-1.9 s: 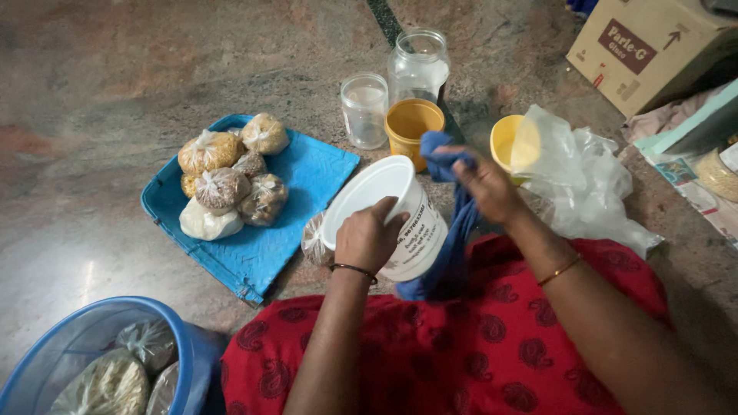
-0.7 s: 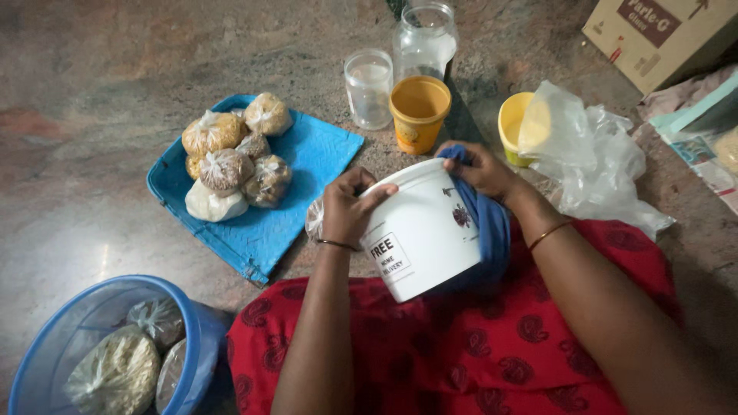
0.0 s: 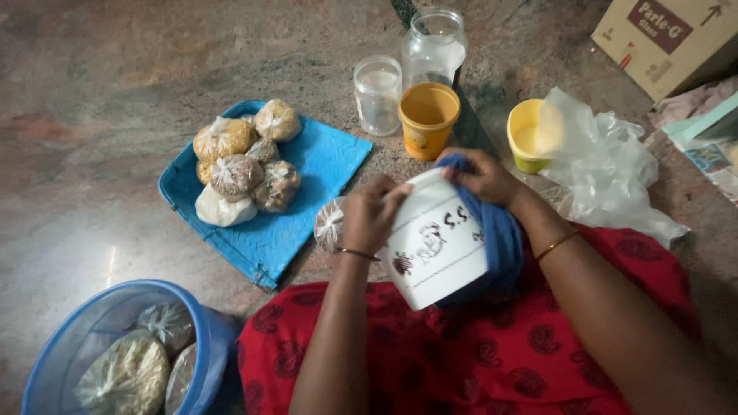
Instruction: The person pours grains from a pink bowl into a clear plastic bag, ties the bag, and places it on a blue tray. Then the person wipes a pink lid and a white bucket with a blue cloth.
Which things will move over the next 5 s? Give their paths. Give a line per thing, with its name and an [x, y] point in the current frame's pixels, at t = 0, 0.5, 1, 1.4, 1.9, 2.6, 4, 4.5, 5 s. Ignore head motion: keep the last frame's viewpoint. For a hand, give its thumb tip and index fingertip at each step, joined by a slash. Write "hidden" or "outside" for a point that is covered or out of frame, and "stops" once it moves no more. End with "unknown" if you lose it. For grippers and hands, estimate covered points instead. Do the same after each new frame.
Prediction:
white plastic bucket: [435, 239] [374, 159] [414, 182] [409, 201] [441, 219] [439, 226] [444, 228] [445, 228] [453, 229]
blue cloth: [498, 236] [444, 254] [464, 232] [467, 219] [503, 175] [500, 214] [510, 226] [511, 228] [516, 229]
left hand: [404, 193]/[396, 202] [314, 199]/[330, 177] [349, 187]/[350, 179] [376, 212]/[361, 180] [389, 218]/[389, 177] [390, 217]/[394, 184] [394, 218]/[398, 188] [397, 214]/[399, 189] [411, 227]/[416, 197]
right hand: [445, 177]/[439, 171] [433, 189]/[419, 194] [432, 212]/[436, 191] [458, 174]/[456, 162] [494, 134]/[496, 129] [440, 247]/[414, 231] [423, 268]/[413, 261] [436, 273]/[433, 266] [429, 268]/[406, 246]

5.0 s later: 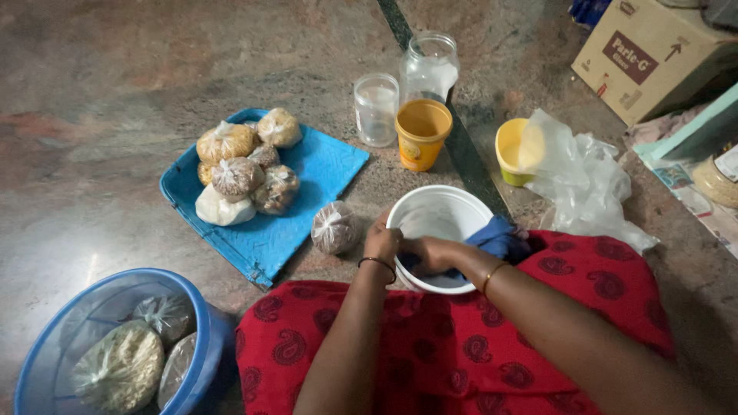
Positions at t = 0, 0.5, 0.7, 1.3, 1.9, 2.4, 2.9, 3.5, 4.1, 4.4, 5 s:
white plastic bucket: [439, 239] [409, 221] [411, 223] [414, 222] [406, 215] [396, 219] [406, 209] [402, 214] [408, 219] [409, 224] [411, 204]
blue cloth: [496, 240] [470, 247] [456, 236] [469, 245] [458, 255] [397, 250] [423, 269] [434, 278] [438, 285] [442, 269] [434, 257]
left hand: [400, 236]/[406, 209] [388, 213]/[398, 179] [389, 210]/[396, 179] [402, 206]/[411, 180] [381, 213]/[388, 179] [355, 203]/[360, 181] [368, 206]/[370, 172] [378, 204]/[393, 167] [385, 211]/[402, 173] [384, 214]/[400, 177] [360, 205]/[351, 184]
right hand: [416, 275]/[395, 254] [392, 255]/[382, 246] [394, 262]/[380, 260] [384, 249]/[377, 227] [395, 241]/[397, 234] [405, 281]/[381, 252] [406, 271]/[381, 244] [415, 277]/[382, 251] [394, 264]/[388, 262] [411, 236]/[398, 224] [441, 235]/[420, 227]

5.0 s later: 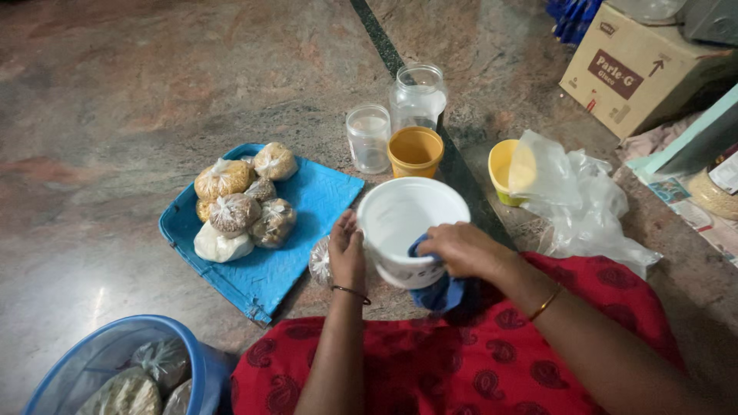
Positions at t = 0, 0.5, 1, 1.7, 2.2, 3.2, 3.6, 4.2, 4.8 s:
white plastic bucket: [412, 231] [420, 212] [429, 218] [443, 201] stops
blue cloth: [438, 286] [482, 231] [543, 209] stops
small knotted bag of brown grains: [322, 262] [322, 262] [347, 271] [361, 278] [389, 292] [400, 285] [391, 283] stops
left hand: [360, 234]/[351, 212] [285, 235]/[280, 229] [345, 270]/[332, 259] [364, 265]/[350, 259] [371, 267]/[370, 255] [385, 264]/[373, 258] [377, 262]/[373, 241] [397, 275]/[366, 232] [396, 264]/[383, 242]
right hand: [443, 262]/[421, 255] [497, 171]/[514, 163] [459, 212]/[482, 202] [487, 194]/[502, 188] [398, 275]/[391, 265] [388, 266]/[391, 270] [399, 257]/[401, 257] [400, 266]/[399, 267] [406, 267]/[405, 264]

